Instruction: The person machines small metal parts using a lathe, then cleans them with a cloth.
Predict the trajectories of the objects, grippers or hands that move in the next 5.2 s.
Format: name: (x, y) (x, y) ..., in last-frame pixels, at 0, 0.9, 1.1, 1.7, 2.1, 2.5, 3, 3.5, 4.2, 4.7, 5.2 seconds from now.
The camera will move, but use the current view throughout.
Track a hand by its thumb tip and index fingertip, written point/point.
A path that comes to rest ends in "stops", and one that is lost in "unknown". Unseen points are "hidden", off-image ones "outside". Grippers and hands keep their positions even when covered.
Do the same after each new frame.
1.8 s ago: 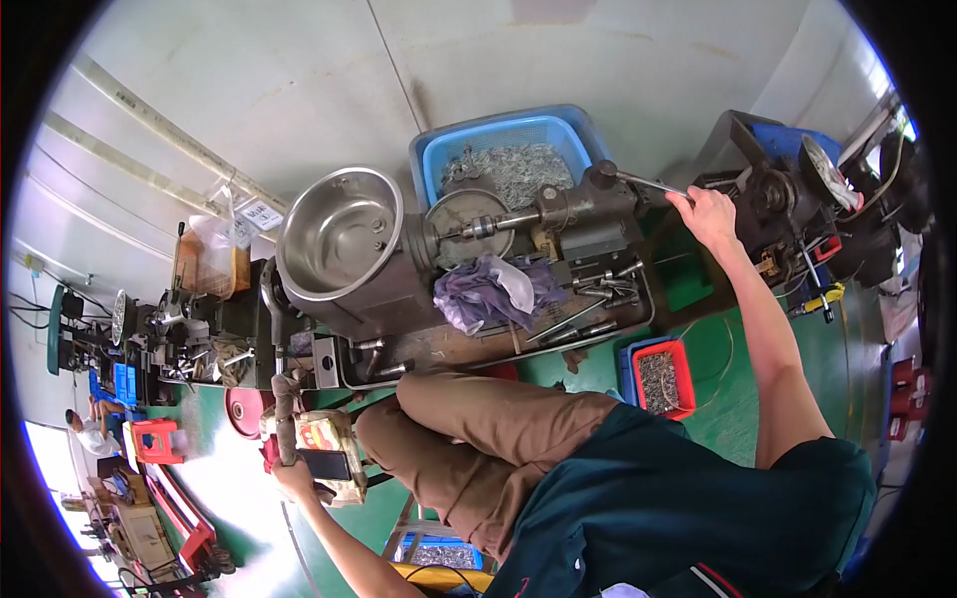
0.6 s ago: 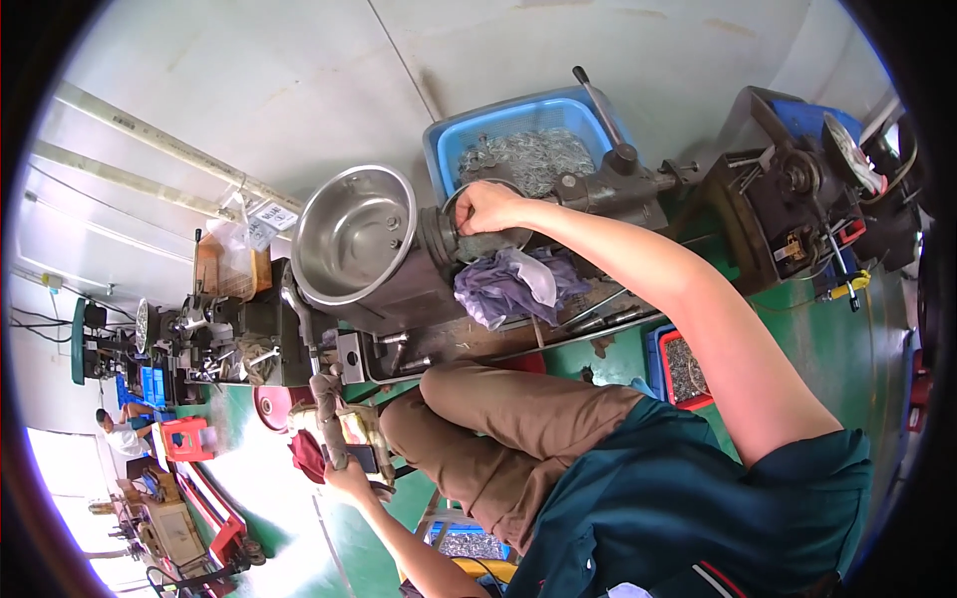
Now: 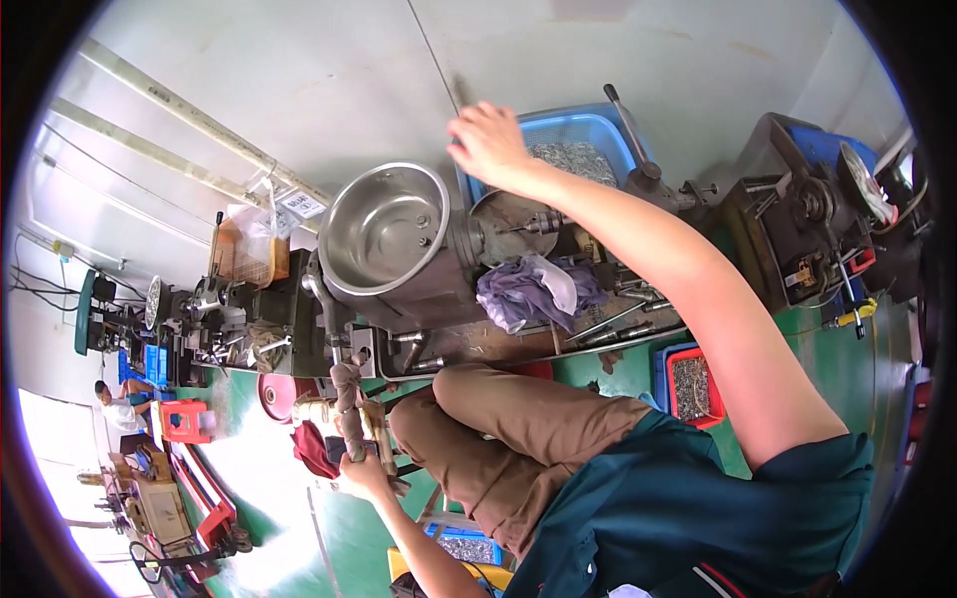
steel tailstock lever with black grip: (625, 123) (625, 123) (625, 123) (625, 123) (625, 123) (625, 123) (625, 123) (625, 123) (699, 184) (698, 188) (699, 179)
cloth-wrapped lathe lever: (348, 410) (350, 409) (350, 406) (349, 409) (350, 410) (350, 410) (350, 409) (320, 405) stops
small machined metal part: hidden hidden hidden (488, 207) (488, 232) (486, 231) (481, 222) (484, 234) stops
left hand: (365, 448)/(356, 455) (367, 449)/(359, 460) (368, 447)/(360, 457) (365, 448)/(359, 458) (368, 449)/(358, 458) (367, 448)/(360, 459) (365, 448)/(358, 456) (323, 443)/(314, 444) stops
right hand: (453, 153)/(459, 143) (368, 219)/(368, 216) (374, 202)/(376, 192) (495, 213)/(490, 207) (497, 236)/(488, 231) (497, 235)/(488, 230) (492, 237)/(486, 226) (495, 192)/(504, 188) (713, 192)/(736, 202) (713, 198)/(738, 212) (713, 186)/(731, 182)

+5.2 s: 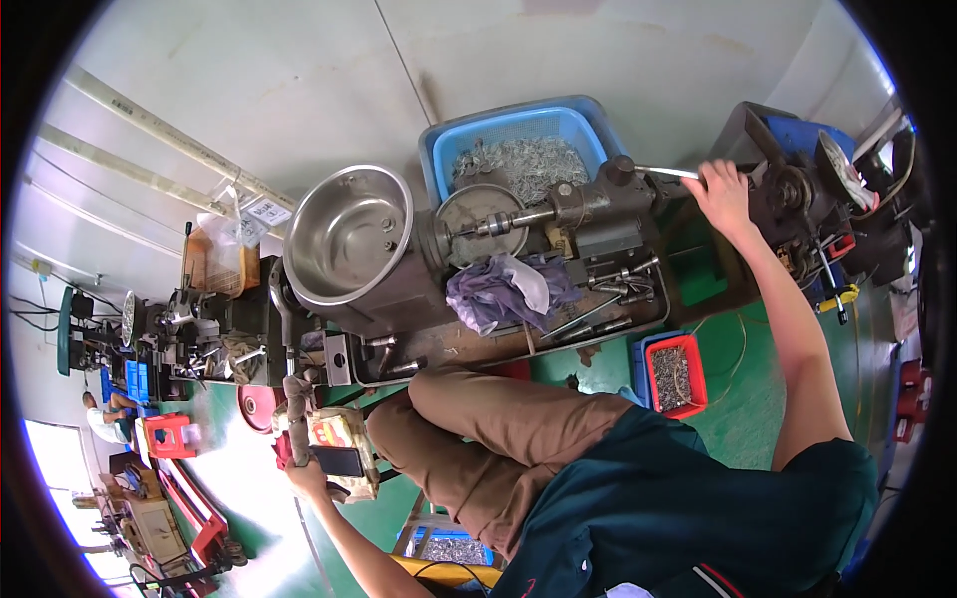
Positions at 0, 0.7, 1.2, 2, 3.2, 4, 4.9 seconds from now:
steel tailstock lever with black grip: (673, 172) (591, 118) stops
cloth-wrapped lathe lever: (298, 419) (320, 424) (336, 423) (351, 441) (337, 414) (337, 419) (335, 426)
left hand: (308, 453)/(298, 456) (338, 462)/(328, 466) (359, 457)/(347, 465) (364, 469)/(357, 475) (357, 451)/(349, 456) stops
right hand: (686, 178)/(705, 174) (462, 238)/(457, 233) (470, 152)/(474, 143) (369, 211)/(367, 205) (355, 197)/(358, 190) (470, 341)/(474, 336) (461, 344)/(465, 334)

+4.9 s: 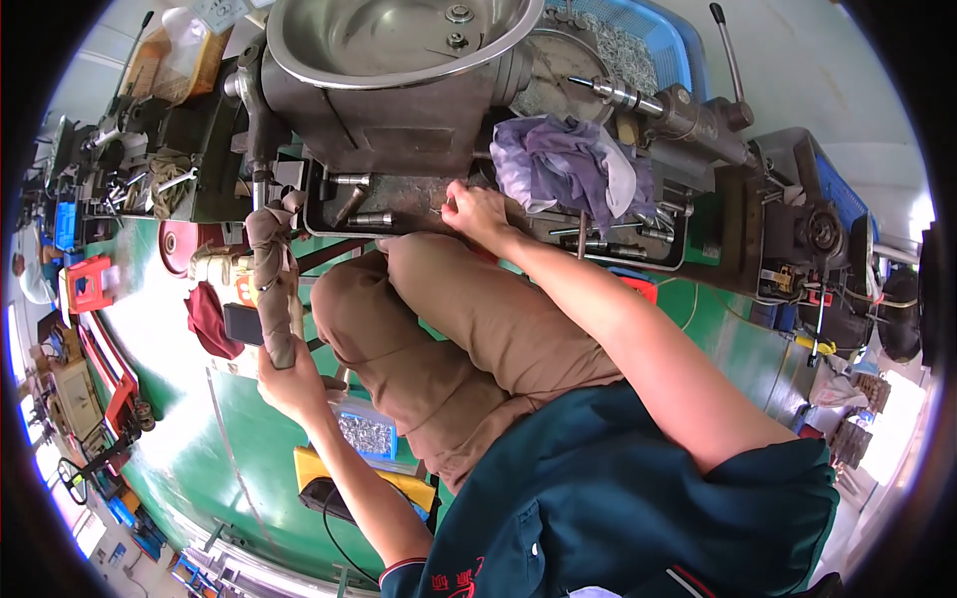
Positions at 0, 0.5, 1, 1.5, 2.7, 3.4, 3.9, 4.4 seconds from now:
cloth-wrapped lathe lever: (269, 287) (270, 287) (270, 287) (271, 286) (269, 287) (244, 288) (245, 286) (258, 303)
right hand: (449, 206)/(456, 197) (446, 220)/(445, 206) (443, 222)/(443, 204) (444, 218)/(446, 210) (438, 218)/(442, 209) (406, 237)/(413, 223) (429, 208)/(435, 219) (452, 231)/(456, 226)

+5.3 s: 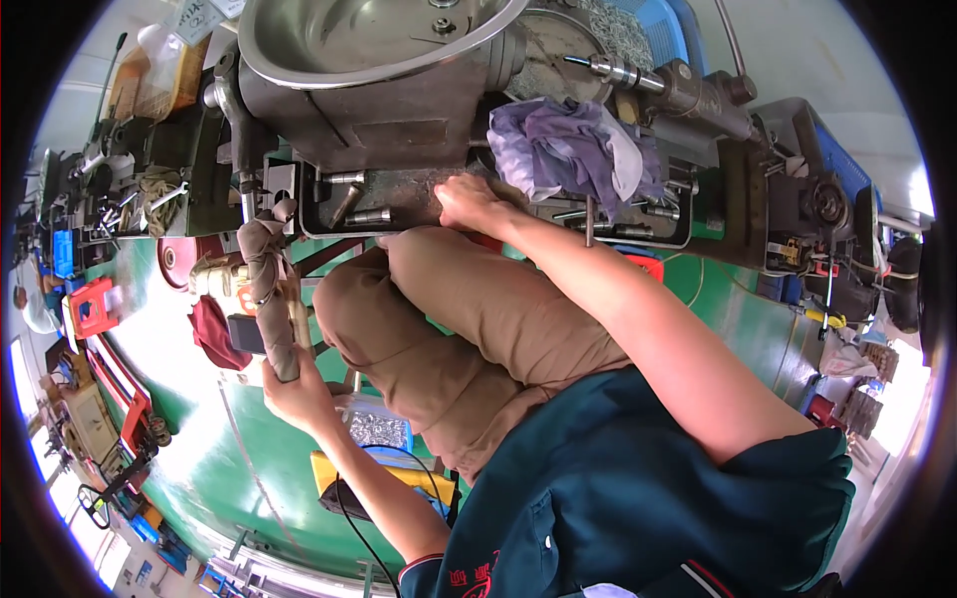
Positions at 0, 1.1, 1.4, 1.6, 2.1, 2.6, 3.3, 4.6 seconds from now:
cloth-wrapped lathe lever: (268, 300) (266, 298) (268, 299) (266, 301) (267, 299) (265, 300) (261, 303) (254, 286)
left hand: (292, 345)/(284, 357) (291, 344)/(284, 356) (292, 345)/(284, 357) (291, 346)/(283, 358) (292, 346)/(284, 355) (291, 345)/(283, 357) (291, 346)/(280, 355) (283, 332)/(264, 338)
right hand: (449, 212)/(455, 210) (450, 216)/(458, 208) (455, 212)/(461, 207) (456, 215)/(462, 212) (455, 216)/(460, 212) (460, 217)/(463, 213) (454, 217)/(458, 213) (608, 168)/(610, 159)

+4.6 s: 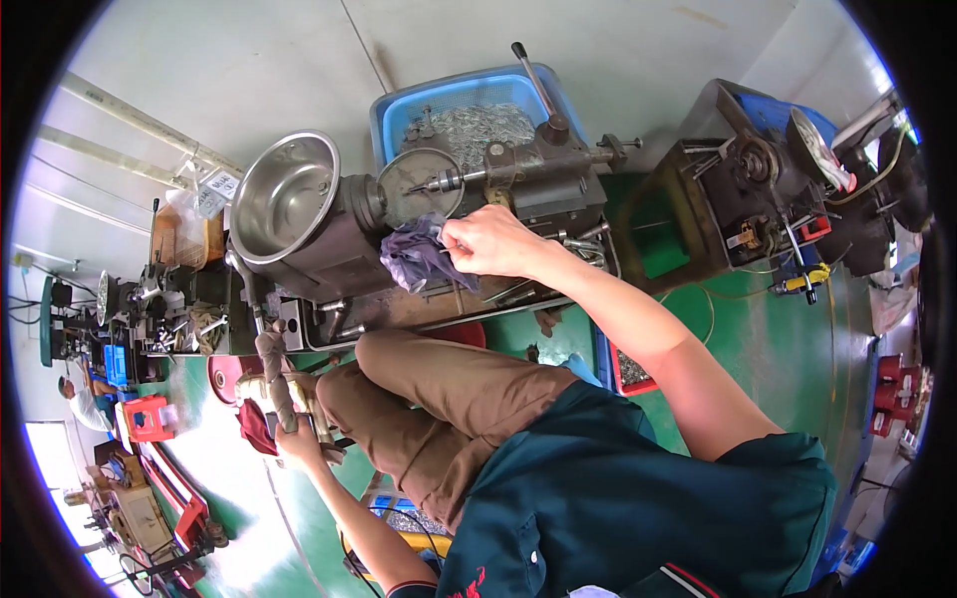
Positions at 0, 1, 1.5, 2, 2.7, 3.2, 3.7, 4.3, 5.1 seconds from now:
cloth-wrapped lathe lever: (277, 383) (276, 381) (275, 380) (277, 382) (258, 395) (262, 388) (265, 381) (277, 383) (279, 396)
yellow air blow gun: (808, 278) (808, 278) (808, 278) (808, 278) (808, 278) (808, 278) (802, 272) (871, 286) (852, 252)
left hand: (299, 414)/(287, 420) (298, 412)/(286, 416) (298, 412)/(288, 416) (297, 414)/(288, 416) (287, 415)/(278, 421) (284, 412)/(287, 424) (280, 404)/(270, 406) (298, 410)/(272, 415) (424, 277)/(405, 253)
right hand: (461, 253)/(461, 246) (451, 250)/(452, 241) (453, 252)/(457, 247) (455, 246)/(457, 240) (603, 293)/(610, 290) (805, 300)/(813, 303) (802, 269)/(800, 270) (870, 270)/(868, 268) (839, 244)/(836, 240)

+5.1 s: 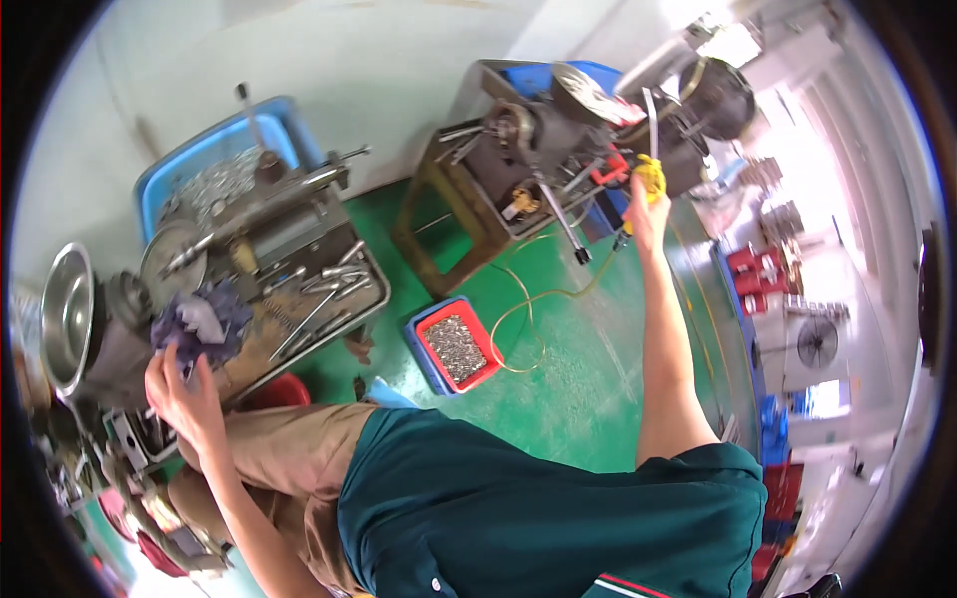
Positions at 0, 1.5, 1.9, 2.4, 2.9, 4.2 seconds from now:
yellow air blow gun: (648, 182) (309, 330) (304, 327) (297, 325) (301, 325) (306, 314)
left hand: (194, 360)/(169, 342) (211, 337)/(197, 318) stops
right hand: (633, 179)/(629, 177) (318, 338)/(334, 321) (314, 337)/(328, 318) (309, 332)/(326, 315) stops

